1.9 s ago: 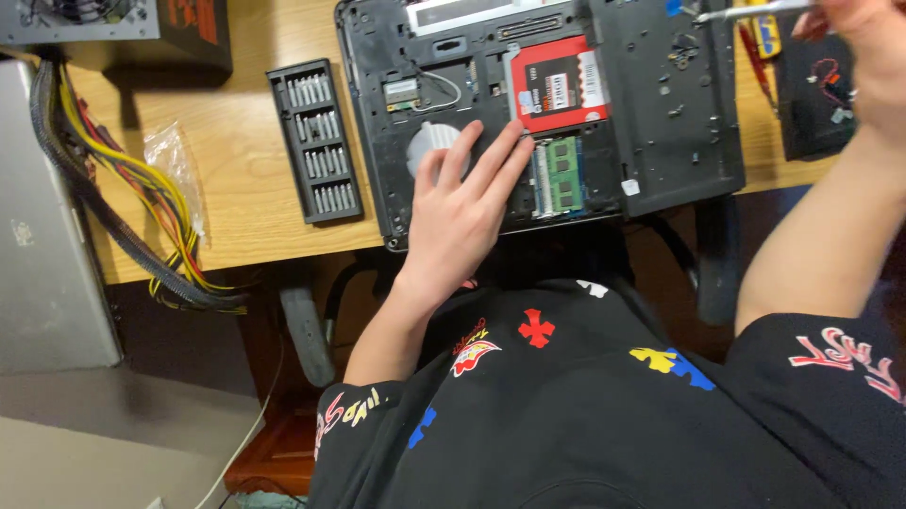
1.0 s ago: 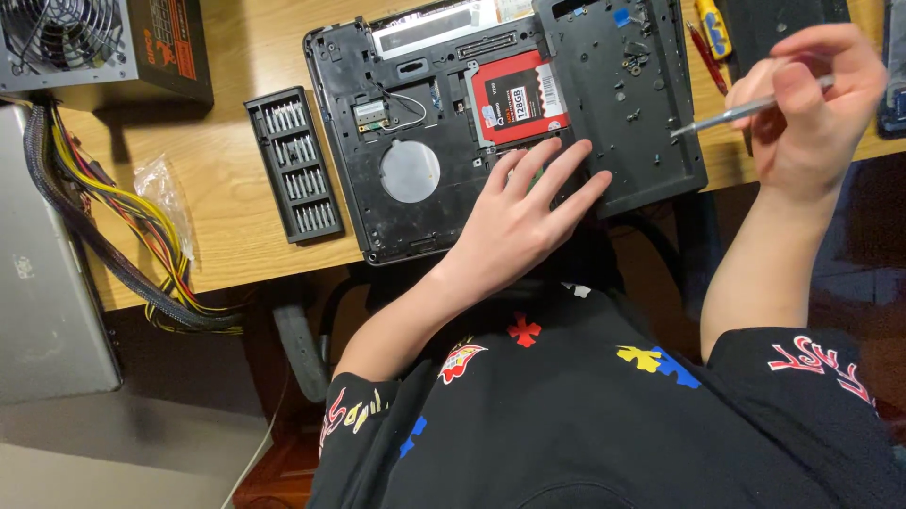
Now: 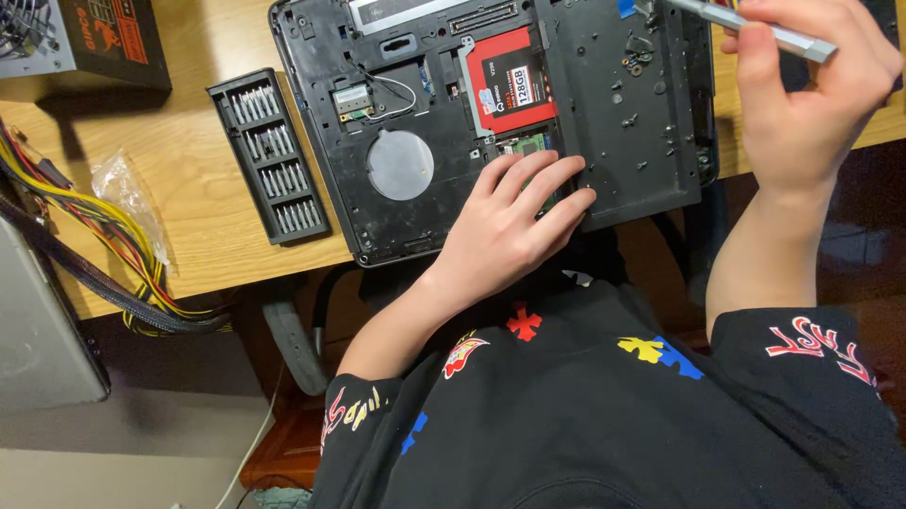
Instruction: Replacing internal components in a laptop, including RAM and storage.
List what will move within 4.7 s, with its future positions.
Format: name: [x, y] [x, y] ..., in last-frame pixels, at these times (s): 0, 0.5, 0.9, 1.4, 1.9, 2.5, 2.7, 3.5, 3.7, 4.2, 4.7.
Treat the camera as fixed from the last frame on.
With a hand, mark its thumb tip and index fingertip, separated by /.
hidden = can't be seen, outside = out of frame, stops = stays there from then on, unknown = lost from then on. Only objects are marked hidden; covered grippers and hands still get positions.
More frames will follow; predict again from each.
silver precision screwdriver: [736, 44] [726, 26] [731, 47] [739, 86] [722, 134] [744, 148] [751, 138] [641, 193] [620, 197] stops
small black screw: hidden hidden hidden [615, 88] [591, 140] [579, 165] [568, 177] [529, 218] [519, 218] [518, 225] [520, 228]
left hand: [571, 218]/[584, 190] [571, 214]/[587, 189] [570, 217]/[586, 192] [578, 160]/[563, 122] [582, 160]/[580, 145] [570, 176]/[587, 172] [525, 175]/[534, 177] [521, 228]/[515, 217] [512, 226]/[508, 215] [512, 233]/[507, 222] [512, 240]/[510, 226]

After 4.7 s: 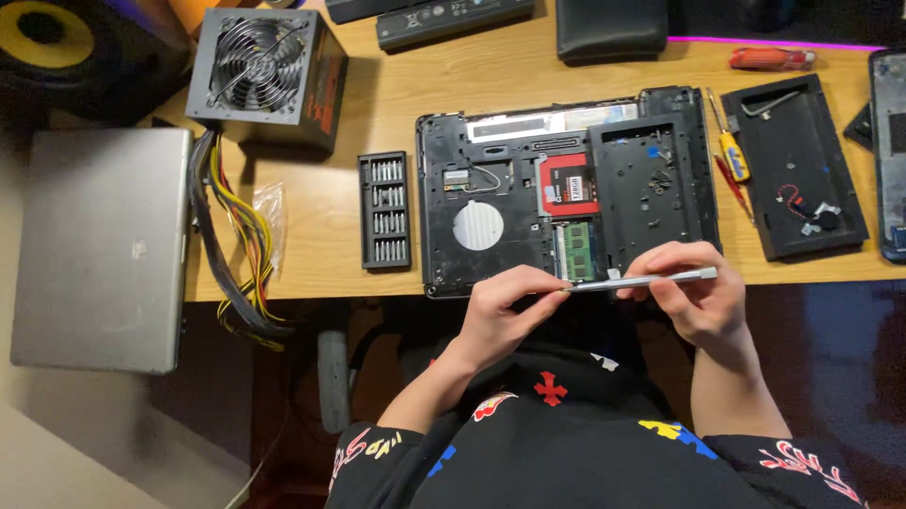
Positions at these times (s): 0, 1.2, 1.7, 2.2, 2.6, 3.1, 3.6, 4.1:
silver precision screwdriver: [643, 280] [637, 280] [635, 285] [658, 273] [659, 266] [684, 121] [593, 124] [586, 127]
small black screw: [569, 288] [567, 292] [563, 297] [587, 289] [581, 282] [602, 145] [560, 150] [555, 152]
left hand: [562, 296]/[562, 284] [566, 306]/[562, 288] [560, 305]/[552, 291] [585, 298]/[576, 283] [599, 294]/[591, 267] [567, 232]/[539, 187] [577, 234]/[556, 184] [576, 233]/[555, 183]
right hand: [657, 281]/[655, 265] [656, 284]/[645, 270] [652, 295]/[640, 277] [677, 278]/[663, 270] [692, 269]/[679, 265] [693, 115]/[694, 128] [613, 115]/[616, 119] [604, 117]/[604, 116]

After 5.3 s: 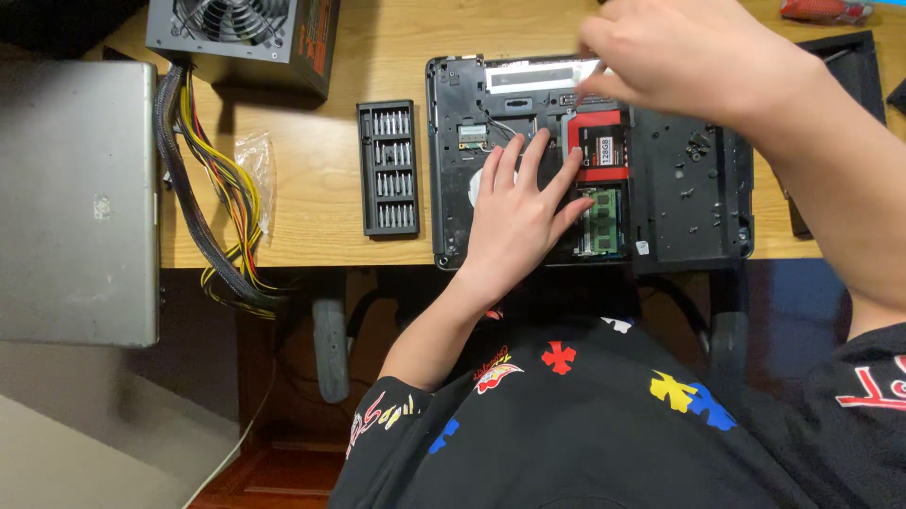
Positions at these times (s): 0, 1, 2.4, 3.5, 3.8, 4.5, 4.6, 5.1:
silver precision screwdriver: [593, 75] [587, 84] [598, 84] [596, 82] [592, 82] [587, 93] stops
left hand: [588, 202]/[577, 150] [580, 202]/[575, 154] [585, 206]/[580, 157] [583, 205]/[580, 157] [582, 203]/[578, 155] [578, 204]/[577, 178] stops
right hand: [585, 83]/[623, 61] [579, 89]/[610, 70] [591, 96]/[608, 72] [589, 97]/[595, 78] [580, 91]/[594, 78] [592, 88]/[597, 76] [588, 83]/[595, 71] [582, 81]/[628, 67]

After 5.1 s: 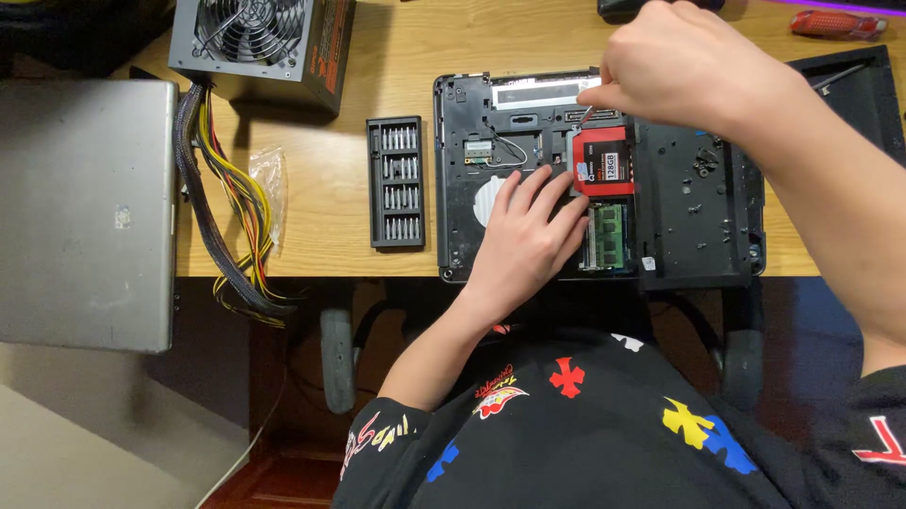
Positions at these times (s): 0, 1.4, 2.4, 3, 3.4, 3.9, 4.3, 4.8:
silver precision screwdriver: [592, 107] [617, 106] [774, 168] [739, 172] [691, 189] [747, 165] [740, 171] [732, 178]
black tray of screws: [691, 198] [691, 198] [691, 198] [678, 205] [660, 244] [643, 240] [399, 175] [283, 204]
left hand: [583, 224]/[580, 197] [580, 220]/[578, 187] [576, 234]/[585, 197] [600, 255]/[613, 210] [598, 266]/[633, 186] [579, 276]/[633, 165] [404, 236]/[343, 148] [321, 242]/[230, 211]
right hand: [586, 101]/[632, 87] [632, 109]/[626, 96] [765, 213]/[763, 191] [711, 216]/[736, 179] [690, 229]/[701, 201] [765, 204]/[751, 190] [751, 212]/[729, 203] [727, 204]/[708, 194]

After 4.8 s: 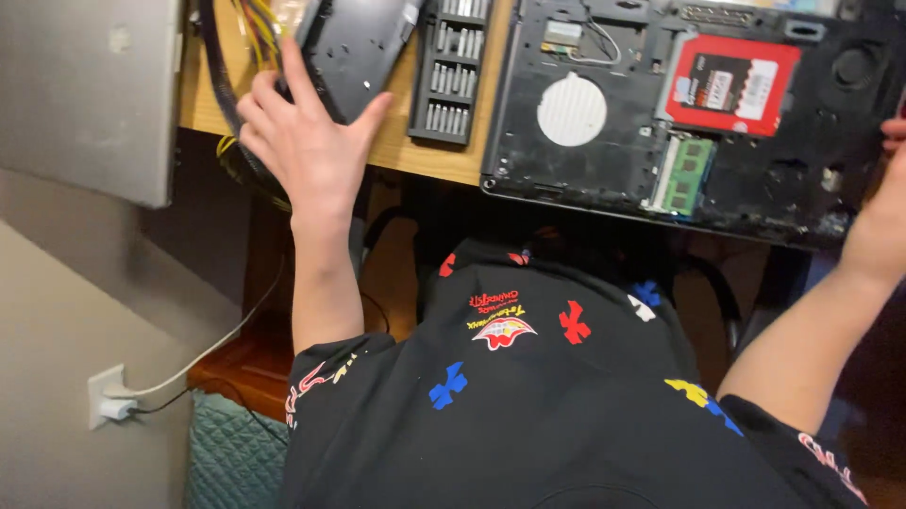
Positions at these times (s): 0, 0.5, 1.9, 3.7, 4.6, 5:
black tray of screws: [354, 42] [369, 40] [388, 60] stops
blue RAM module: hidden hidden hidden outside [864, 270] [861, 268]
left hand: [389, 103]/[292, 39] [404, 92]/[314, 33] [645, 249]/[714, 194] [679, 227]/[734, 188] [700, 231]/[715, 217] [698, 234]/[718, 213]
right hand: outside/[885, 135] outside/[902, 149] outside outside [727, 240]/[743, 228] [738, 239]/[755, 226]

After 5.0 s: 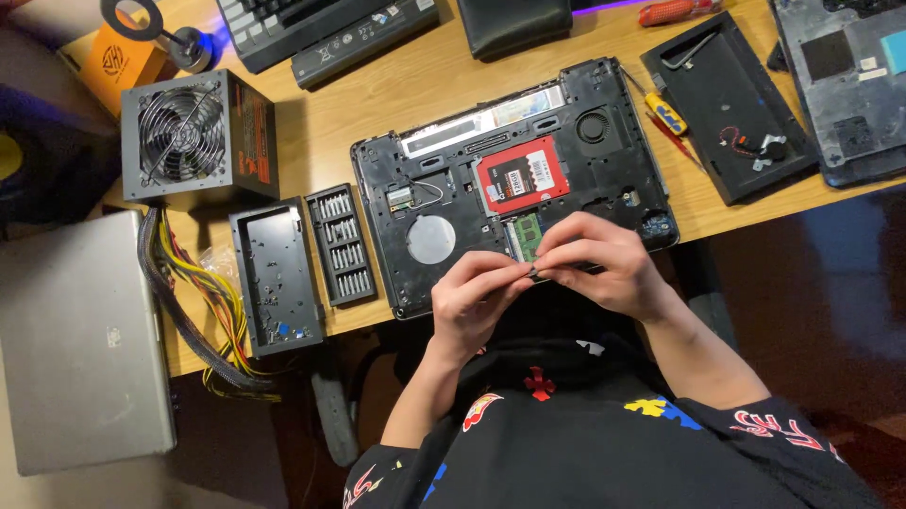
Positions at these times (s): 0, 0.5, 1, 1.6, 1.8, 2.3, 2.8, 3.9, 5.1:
blue RAM module: [534, 271] [528, 283] [528, 274] [515, 260] [501, 250] [518, 241] [530, 255] [514, 268] [511, 252]
thin red-handled tool: [672, 139] [672, 139] [672, 139] [672, 139] [699, 133] [545, 254] [572, 266] [546, 289] [566, 272]
left hand: [527, 279]/[522, 262] [525, 280]/[530, 232] [515, 265]/[512, 251] [509, 256]/[506, 226] [490, 246]/[496, 234] [504, 244]/[507, 217] [481, 271]/[522, 219] [474, 310]/[522, 223] [469, 292]/[517, 211]
right hand: [549, 271]/[547, 258] [556, 273]/[550, 253] [685, 154]/[689, 143] [682, 152]/[689, 139] [700, 147]/[705, 137] [569, 266]/[571, 255] [570, 265]/[573, 257] [555, 289]/[565, 283] [581, 275]/[580, 266]

